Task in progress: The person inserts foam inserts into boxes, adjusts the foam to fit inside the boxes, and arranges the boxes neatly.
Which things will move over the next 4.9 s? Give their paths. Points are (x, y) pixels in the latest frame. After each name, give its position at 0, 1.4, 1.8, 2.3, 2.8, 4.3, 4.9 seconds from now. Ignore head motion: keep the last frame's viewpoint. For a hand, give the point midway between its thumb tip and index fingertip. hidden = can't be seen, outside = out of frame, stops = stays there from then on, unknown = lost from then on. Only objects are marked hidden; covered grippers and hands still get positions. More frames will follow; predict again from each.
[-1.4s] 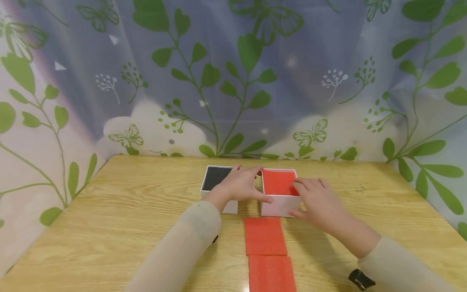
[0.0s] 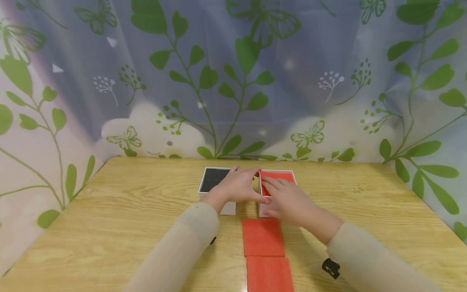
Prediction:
right hand: (261, 194) (263, 198) (276, 200) (279, 200) (274, 189) (289, 198) (293, 197)

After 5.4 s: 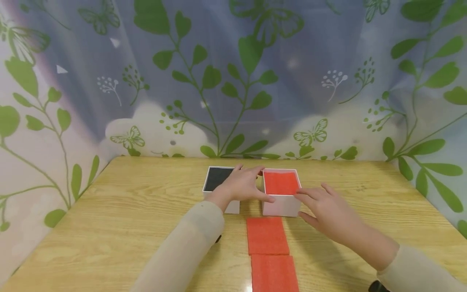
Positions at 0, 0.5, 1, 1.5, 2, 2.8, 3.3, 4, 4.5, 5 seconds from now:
red foam square: (274, 275) (274, 275) (274, 275) (273, 276) (272, 276) (273, 279) (277, 276) (283, 264) (284, 257) (286, 245)
right hand: (294, 202) (293, 210) (285, 230) (272, 267) (267, 274) (266, 278) (266, 271) (273, 257) (274, 252) (278, 241)

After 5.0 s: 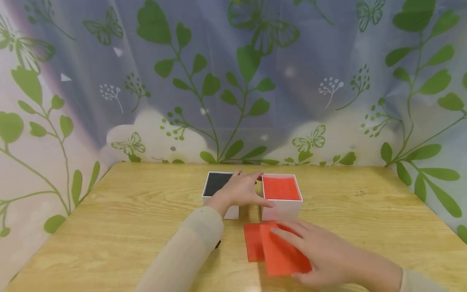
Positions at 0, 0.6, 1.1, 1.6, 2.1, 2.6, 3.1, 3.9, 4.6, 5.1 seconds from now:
red foam square: (285, 249) (290, 239) (293, 225) (289, 211) (285, 200) (284, 196) (283, 194) stops
right hand: (277, 245) (281, 235) (286, 223) (283, 211) (281, 211) (281, 208) (281, 205) (279, 200) (278, 206) (283, 205)

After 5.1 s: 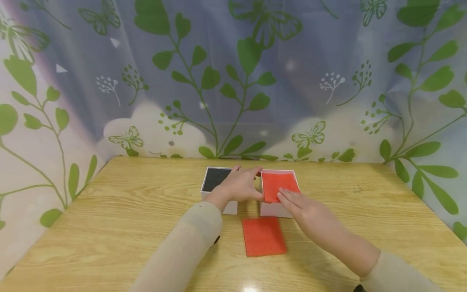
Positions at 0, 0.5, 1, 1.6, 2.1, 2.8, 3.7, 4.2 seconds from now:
right hand: (282, 201) (282, 197) (282, 196) (281, 193) (281, 192) (281, 192) (279, 193) (272, 201)

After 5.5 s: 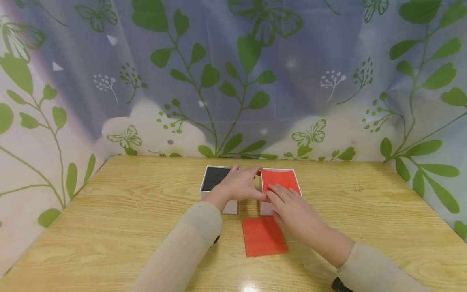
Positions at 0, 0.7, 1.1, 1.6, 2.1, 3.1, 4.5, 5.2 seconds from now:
right hand: (268, 200) (272, 202) (272, 201) (291, 198) (291, 197) (287, 191) (260, 189) (260, 188)

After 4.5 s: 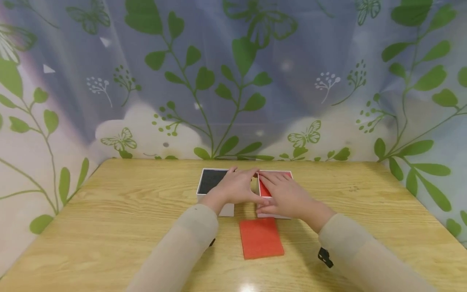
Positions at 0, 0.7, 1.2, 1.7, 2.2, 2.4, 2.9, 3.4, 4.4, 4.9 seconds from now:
right hand: (257, 191) (257, 190) (260, 197) (261, 201) (262, 204) (262, 205) (271, 205) (278, 205) (279, 202) (263, 205)

